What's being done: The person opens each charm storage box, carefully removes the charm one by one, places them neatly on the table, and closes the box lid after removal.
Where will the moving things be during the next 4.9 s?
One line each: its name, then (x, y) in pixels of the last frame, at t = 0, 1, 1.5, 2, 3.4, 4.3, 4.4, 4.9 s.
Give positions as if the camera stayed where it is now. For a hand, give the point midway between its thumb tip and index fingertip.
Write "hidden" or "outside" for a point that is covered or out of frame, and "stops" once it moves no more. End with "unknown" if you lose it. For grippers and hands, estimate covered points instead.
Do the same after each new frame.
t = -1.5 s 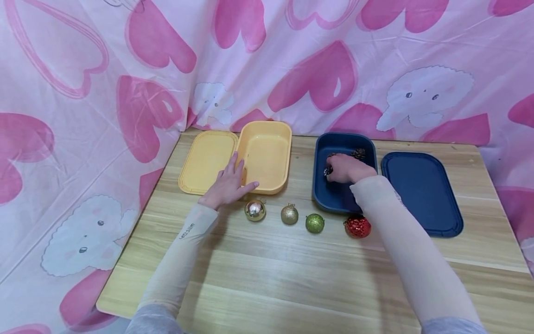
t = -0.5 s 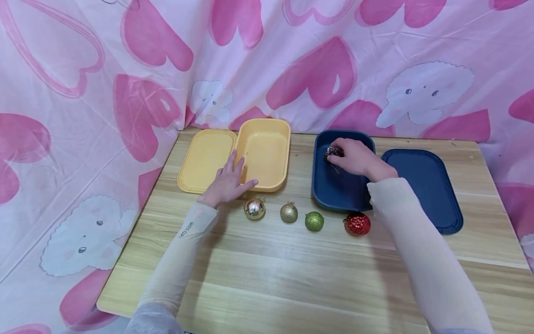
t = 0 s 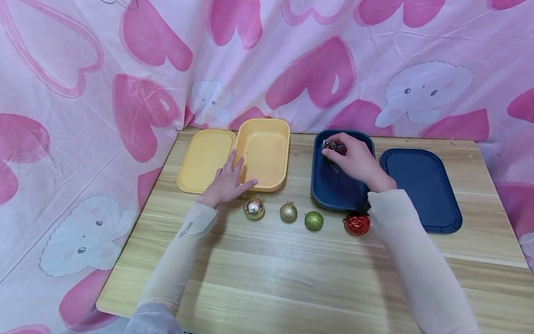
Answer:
white-tipped pine cone ornament: (331, 148) (315, 160) (312, 170) (288, 195) (270, 234) (268, 239) (267, 239) (263, 241)
right hand: (327, 144) (313, 158) (313, 166) (286, 195) (269, 230) (267, 232) (267, 232) (258, 242)

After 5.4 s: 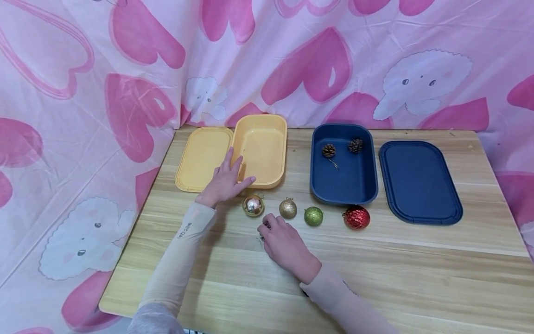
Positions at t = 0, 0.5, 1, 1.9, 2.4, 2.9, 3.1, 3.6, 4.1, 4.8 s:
golden brown pine cone ornament: (329, 150) (329, 150) (329, 150) (329, 150) (329, 150) (329, 150) (327, 151) (326, 156) (325, 160) (330, 154)
right hand: (263, 237) (265, 233) (288, 195) (346, 129) (336, 143) (330, 150) (330, 149) (325, 159) (325, 162) (330, 156)

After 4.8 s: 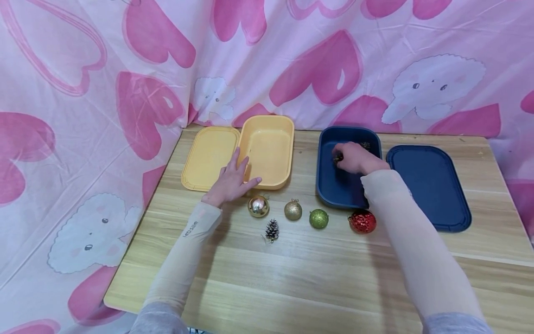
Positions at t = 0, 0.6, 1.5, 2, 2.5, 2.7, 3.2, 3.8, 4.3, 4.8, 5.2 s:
golden brown pine cone ornament: (338, 157) (344, 152) (348, 147) (343, 143) (338, 145) (337, 149) (333, 161) (337, 183) (329, 207) (319, 232) (311, 244)
right hand: (337, 158) (342, 153) (345, 145) (340, 141) (337, 144) (336, 148) (334, 161) (337, 182) (328, 209) (319, 235) (312, 247)

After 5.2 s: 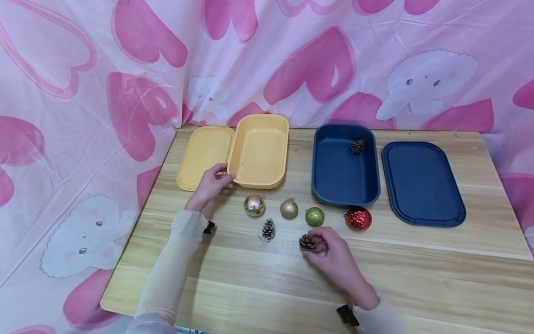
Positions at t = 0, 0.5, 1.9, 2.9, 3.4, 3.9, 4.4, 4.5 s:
golden brown pine cone ornament: (307, 242) (305, 242) (299, 239) (299, 235) (298, 236) (298, 237) (300, 241) (300, 241)
right hand: (308, 246) (306, 246) (298, 243) (300, 237) stops

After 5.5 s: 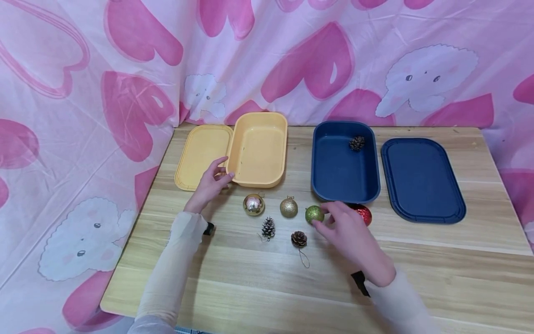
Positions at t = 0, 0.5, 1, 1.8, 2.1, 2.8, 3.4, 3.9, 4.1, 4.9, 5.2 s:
dark brown pine cone ornament: (357, 143) (357, 143) hidden hidden hidden (336, 156) (333, 159) (331, 168) stops
right hand: (319, 217) (340, 169) (341, 145) (349, 139) (347, 140) (338, 153) (334, 159) (334, 167) stops

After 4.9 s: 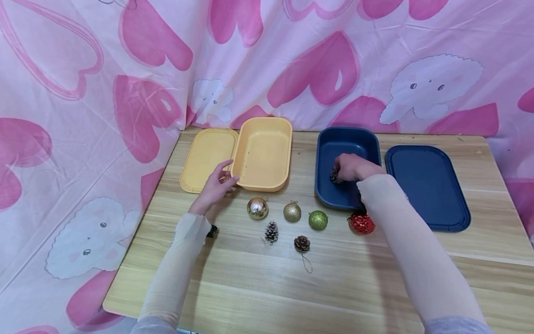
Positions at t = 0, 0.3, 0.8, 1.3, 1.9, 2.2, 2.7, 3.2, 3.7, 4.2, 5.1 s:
dark brown pine cone ornament: (335, 175) (336, 174) (337, 171) (340, 164) (344, 154) (347, 156) (347, 164) (349, 182) (349, 198) (346, 215) (341, 244)
right hand: (337, 175) (338, 174) (339, 172) (340, 165) (342, 155) (344, 157) (349, 165) (351, 183) (350, 201) (346, 219) (343, 250)

